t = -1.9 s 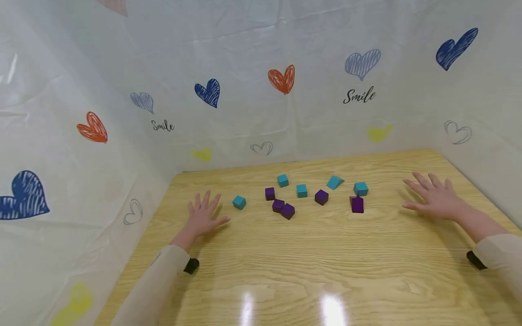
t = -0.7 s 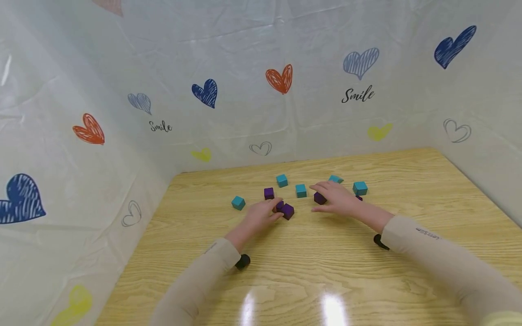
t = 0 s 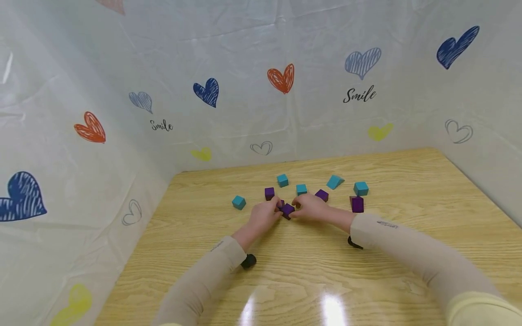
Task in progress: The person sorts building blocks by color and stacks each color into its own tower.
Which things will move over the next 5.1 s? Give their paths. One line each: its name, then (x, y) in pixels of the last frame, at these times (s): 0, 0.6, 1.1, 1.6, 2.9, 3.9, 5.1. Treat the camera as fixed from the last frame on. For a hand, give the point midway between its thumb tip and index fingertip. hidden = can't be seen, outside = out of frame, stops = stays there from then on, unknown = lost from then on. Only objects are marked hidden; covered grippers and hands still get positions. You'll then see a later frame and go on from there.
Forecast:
purple cube: (288, 211) (295, 212) (303, 211) stops
purple cube: (322, 196) (322, 196) (322, 196) (322, 196) (321, 197) (318, 208) (315, 210)
left hand: (279, 212) (290, 211) (300, 211) stops
right hand: (289, 213) (294, 213) (302, 212) (305, 210) (320, 194) (317, 207) (314, 210)

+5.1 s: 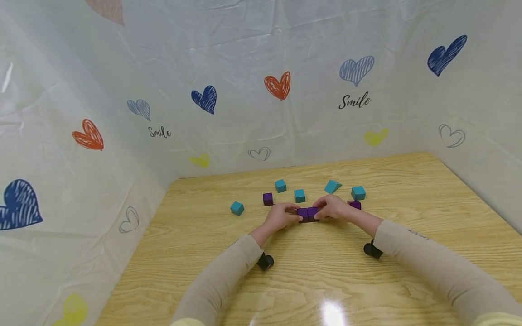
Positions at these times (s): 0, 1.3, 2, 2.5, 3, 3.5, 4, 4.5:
purple cube: hidden hidden (277, 211) (280, 208) (301, 202) (312, 206) stops
left hand: (300, 214) (293, 203) (273, 210) (277, 208) (298, 203) (310, 208) stops

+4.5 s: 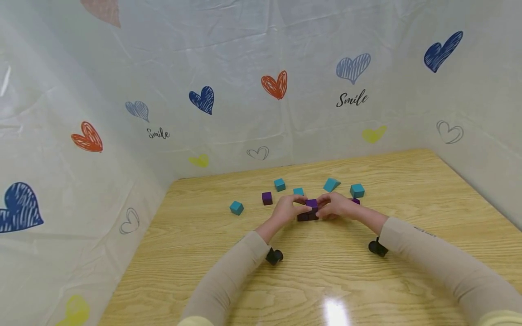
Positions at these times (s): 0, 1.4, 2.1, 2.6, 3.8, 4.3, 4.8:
purple cube: (267, 198) (267, 198) (267, 198) (267, 197) (277, 199) (294, 206) (301, 207)
left hand: (308, 204) (309, 205) (278, 197) (266, 194) (276, 199) (294, 206) (300, 208)

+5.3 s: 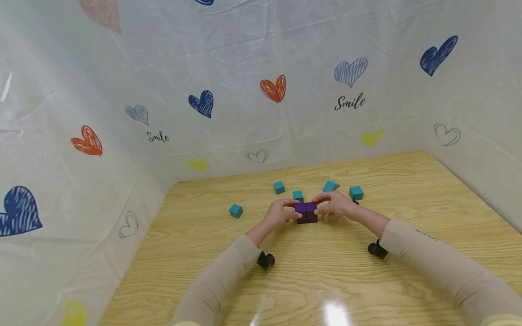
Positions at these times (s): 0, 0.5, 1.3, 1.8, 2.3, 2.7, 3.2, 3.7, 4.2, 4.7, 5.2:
purple triangular block: hidden hidden (353, 209) (352, 210) (346, 210) (344, 210) (344, 209) (340, 203) (328, 198) (314, 201) (305, 203)
right hand: (312, 207) (315, 206) (354, 204) (354, 208) (349, 209) (347, 210) (346, 208) (341, 202) (329, 199) (315, 202) (307, 203)

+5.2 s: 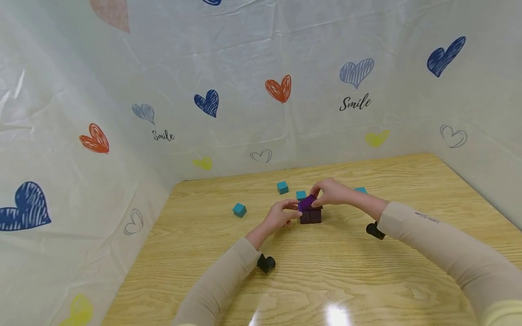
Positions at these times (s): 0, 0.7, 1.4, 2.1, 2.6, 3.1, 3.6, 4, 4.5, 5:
left hand: (300, 209) (299, 209) (299, 209) (299, 209) (293, 205) (285, 200) (289, 192) (301, 193) (300, 193) (293, 193)
right hand: (311, 204) (307, 205) (307, 205) (309, 196) (330, 178) (334, 179) (323, 181) (320, 182) (328, 183) (331, 182)

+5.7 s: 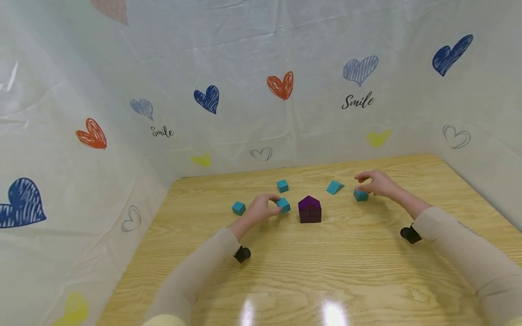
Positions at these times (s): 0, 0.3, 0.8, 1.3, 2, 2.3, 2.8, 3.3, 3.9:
teal cube: (284, 206) (286, 223) (289, 240) (290, 240) (290, 239) (290, 238) (294, 236) (297, 236) (302, 234)
teal cube: (360, 194) (360, 194) (360, 194) (360, 193) (360, 194) (361, 193) (352, 209) (333, 229) (320, 234)
left hand: (280, 205) (282, 224) (286, 242) (286, 243) (286, 241) (287, 240) (289, 238) (293, 237) (297, 236)
right hand: (356, 184) (360, 187) (361, 189) (362, 191) (362, 193) (363, 193) (351, 210) (332, 231) (318, 237)

